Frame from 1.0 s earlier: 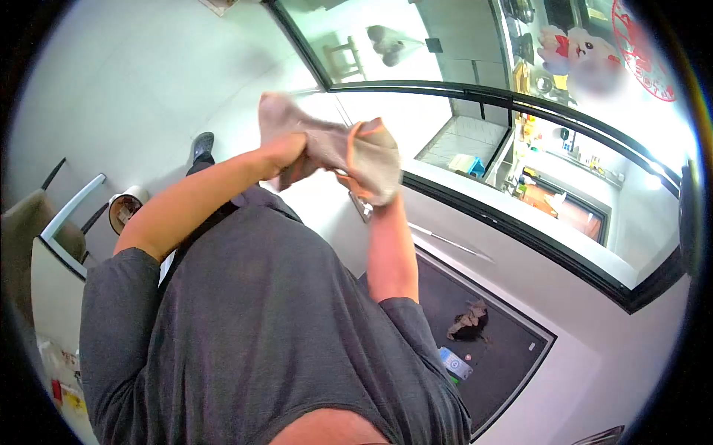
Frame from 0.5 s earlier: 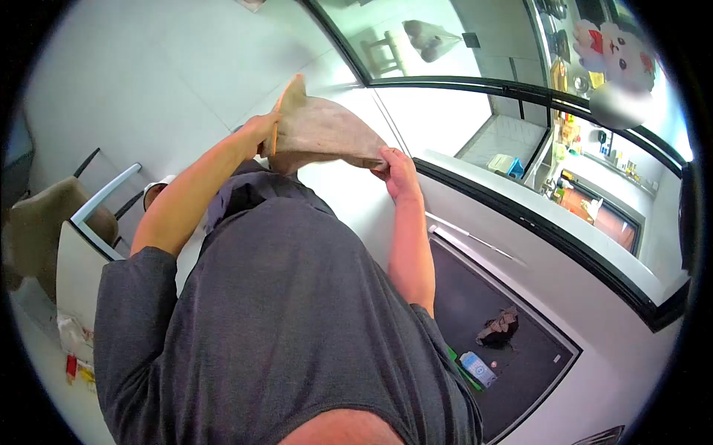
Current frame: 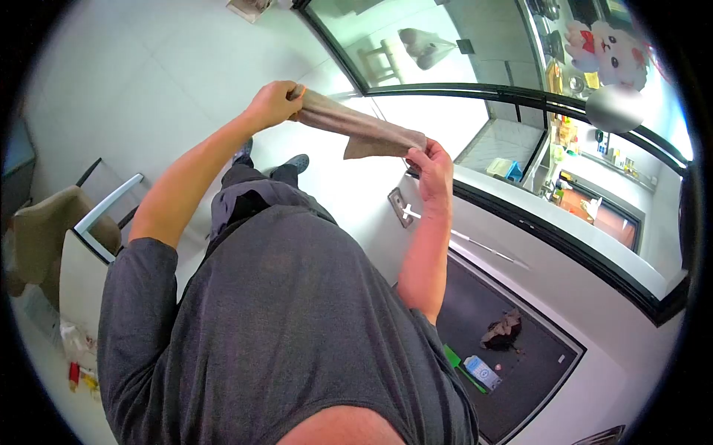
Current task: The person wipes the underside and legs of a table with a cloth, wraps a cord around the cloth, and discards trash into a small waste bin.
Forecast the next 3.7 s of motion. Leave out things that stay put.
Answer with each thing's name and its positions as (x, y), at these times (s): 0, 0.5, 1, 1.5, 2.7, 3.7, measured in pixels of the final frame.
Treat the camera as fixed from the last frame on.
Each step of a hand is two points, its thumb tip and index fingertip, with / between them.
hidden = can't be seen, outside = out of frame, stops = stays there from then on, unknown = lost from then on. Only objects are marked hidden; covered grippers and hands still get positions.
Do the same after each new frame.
brown cloth with orange trim: (362, 127) (385, 93) (428, 92) (491, 99) (662, 149) (662, 119)
left hand: (298, 101)/(291, 103) (348, 26)/(346, 26) (439, 11)/outside (515, 20)/(520, 9) unknown
right hand: (412, 150)/(416, 139) (475, 137)/(482, 131) (528, 144)/(532, 136) (572, 163)/(578, 146) (654, 202)/(653, 201) unknown

